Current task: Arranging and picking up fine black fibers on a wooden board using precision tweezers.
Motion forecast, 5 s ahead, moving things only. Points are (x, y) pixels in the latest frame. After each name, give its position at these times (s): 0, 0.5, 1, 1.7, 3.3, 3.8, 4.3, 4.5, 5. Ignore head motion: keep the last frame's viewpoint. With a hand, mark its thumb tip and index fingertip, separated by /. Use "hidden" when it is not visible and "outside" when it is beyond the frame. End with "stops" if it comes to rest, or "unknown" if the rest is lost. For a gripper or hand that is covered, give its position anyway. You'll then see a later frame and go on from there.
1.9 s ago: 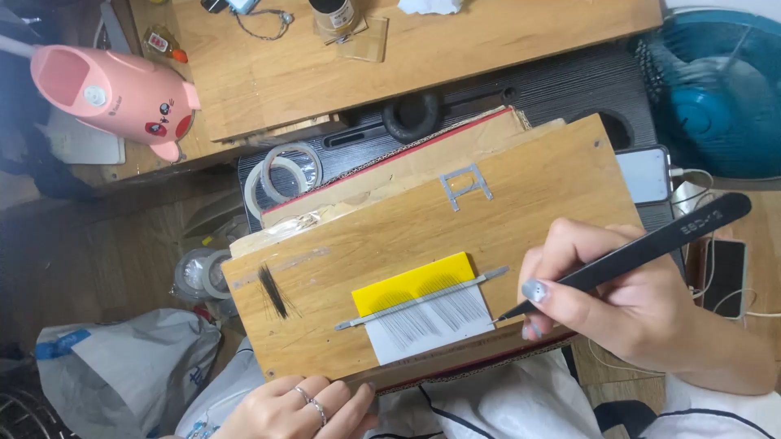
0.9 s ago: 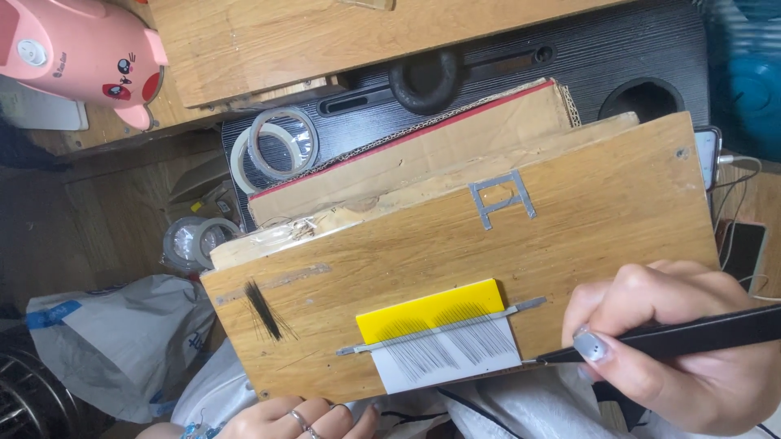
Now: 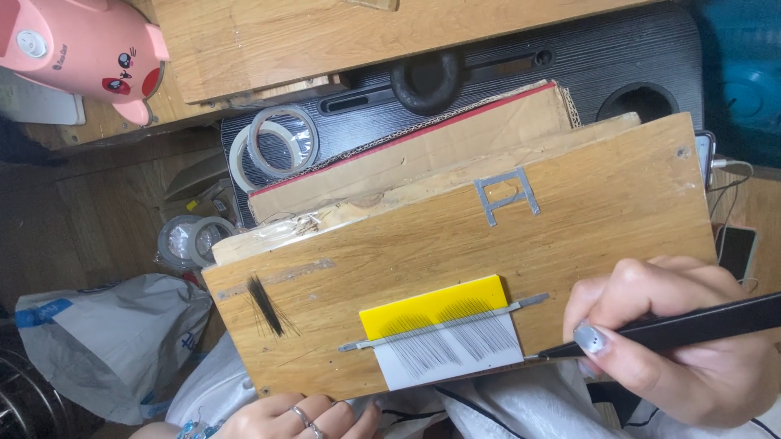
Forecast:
black precision tweezers: (677, 330) (689, 313) (690, 294) (691, 312) (701, 345) (677, 347) (680, 338) (692, 334) (713, 326)
left hand: (359, 400)/(369, 399) (362, 416)/(367, 408) outside/(360, 418) outside (355, 406)/(367, 396) unknown
right hand: (587, 333)/(603, 349) (581, 325)/(597, 344) (588, 312)/(598, 324) (594, 313)/(616, 331) (600, 342)/(607, 350) (590, 344)/(593, 343) (588, 330)/(597, 341) (592, 329)/(602, 341) (602, 322)/(607, 341)

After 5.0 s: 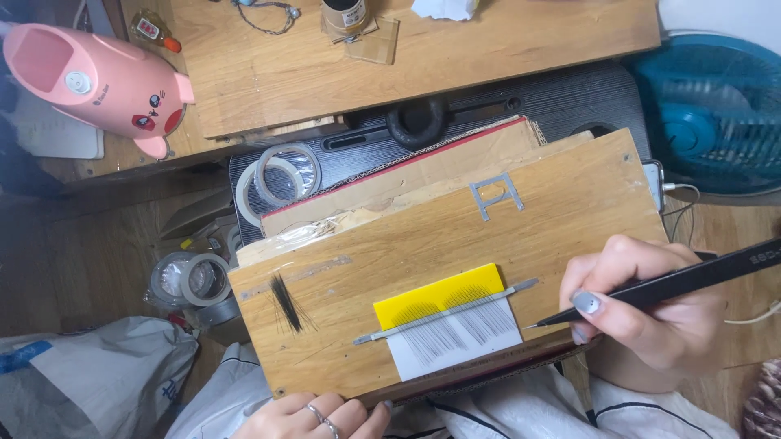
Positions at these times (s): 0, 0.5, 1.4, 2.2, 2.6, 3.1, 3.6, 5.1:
black precision tweezers: (668, 285) (673, 276) (672, 290) (661, 287) (661, 284) (662, 283) (675, 283) (660, 305)
left hand: (375, 413)/(374, 411) (388, 438)/(376, 410) outside/(373, 414) outside/(362, 425) outside/(363, 427) outside/(360, 432) outside/(374, 417) (372, 414)/(385, 402)

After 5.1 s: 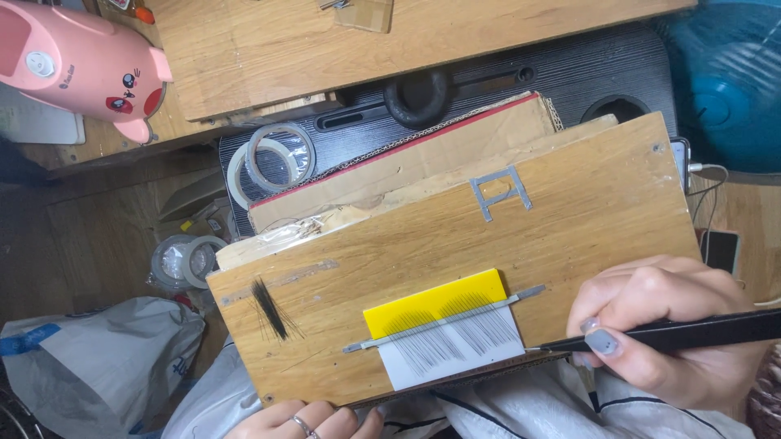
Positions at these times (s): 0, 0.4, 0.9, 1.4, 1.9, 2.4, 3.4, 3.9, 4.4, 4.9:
black precision tweezers: (677, 335) (680, 332) (677, 332) (669, 325) (672, 325) (673, 328) (449, 408) (334, 435) outside (426, 417)
left hand: (360, 417)/(373, 407) (362, 419)/(372, 406) (358, 417)/(371, 410) (374, 436)/(364, 417) (358, 406)/(363, 414) (356, 416)/(367, 411) outside/(338, 435) outside/(347, 433) (351, 438)/(350, 430) (343, 437)/(343, 430)
right hand: (592, 333)/(597, 341) (593, 327)/(600, 340) (596, 322)/(604, 340) (586, 324)/(595, 335) (599, 319)/(604, 330) (608, 329)/(602, 321) (422, 402)/(418, 365) (302, 378)/(311, 365) (295, 376)/(302, 370) (381, 367)/(390, 379)

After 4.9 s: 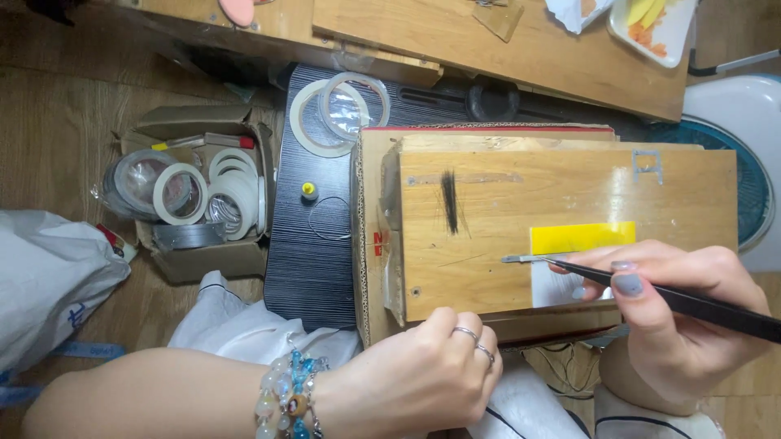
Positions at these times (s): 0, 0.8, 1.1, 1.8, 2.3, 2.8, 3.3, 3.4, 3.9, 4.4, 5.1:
black precision tweezers: (681, 301) (780, 291) outside outside (756, 329) (750, 329) (758, 326) (756, 326) (745, 327) (755, 323) (749, 330)
left hand: (484, 359)/(469, 359) (503, 347)/(500, 340) (499, 357)/(503, 340) (494, 354)/(496, 342) (467, 341)/(485, 339) (468, 335)/(483, 337) (474, 338)/(481, 341) (474, 337)/(481, 340) (477, 348)/(485, 343) (495, 362)/(488, 341) (482, 340)/(492, 340)
right hand: (623, 267)/(604, 286) (735, 267)/(702, 304) (765, 232)/(757, 245) (748, 279)/(708, 314) (721, 303)/(686, 344) (717, 304)/(685, 346) (721, 300)/(694, 342) (717, 300)/(696, 344) (710, 301)/(678, 341) (721, 298)/(684, 340) (711, 307)/(684, 347)

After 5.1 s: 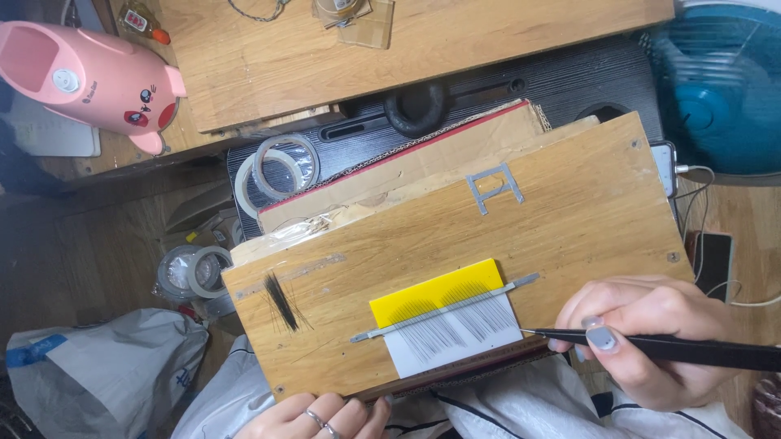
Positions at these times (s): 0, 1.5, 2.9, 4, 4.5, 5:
black precision tweezers: (669, 348) (669, 343) (652, 333) (476, 392) (369, 431) (382, 353)
left hand: (370, 398)/(376, 398) (388, 416)/(378, 396) (389, 418)/(379, 398) (358, 435)/(355, 426) stops
right hand: (598, 330)/(603, 370) (602, 321)/(604, 368) (569, 308)/(556, 326) (427, 372)/(427, 343) (328, 396)/(324, 382) (335, 324)/(339, 303)

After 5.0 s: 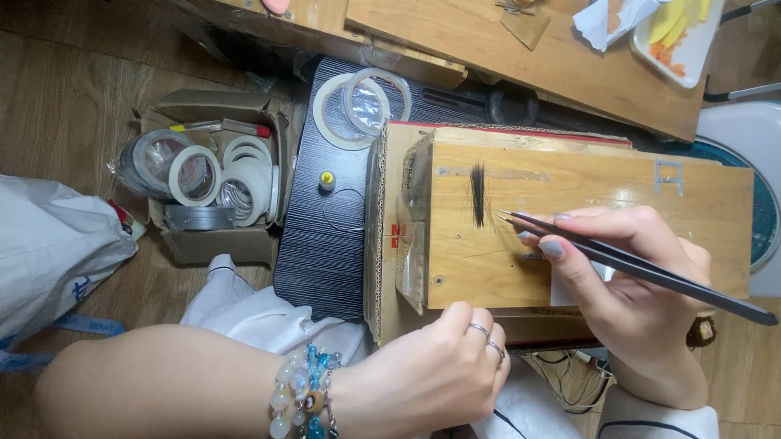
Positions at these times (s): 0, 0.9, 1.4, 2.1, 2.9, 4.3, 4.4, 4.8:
black precision tweezers: (635, 267) (622, 263) (616, 265) (607, 264) (696, 292) outside outside outside
left hand: (489, 358)/(470, 361) (489, 357)/(470, 359) (490, 358)/(469, 362) (485, 360)/(471, 357) (493, 360)/(474, 354) (496, 368)/(499, 337) (492, 369)/(494, 336) (489, 360)/(481, 335)
right hand: (556, 239)/(572, 221) (544, 231)/(557, 222) (537, 227)/(558, 211) (533, 226)/(555, 214) (620, 262)/(627, 258) (766, 253)/(760, 265) (756, 259)/(750, 274) (751, 262)/(738, 275)

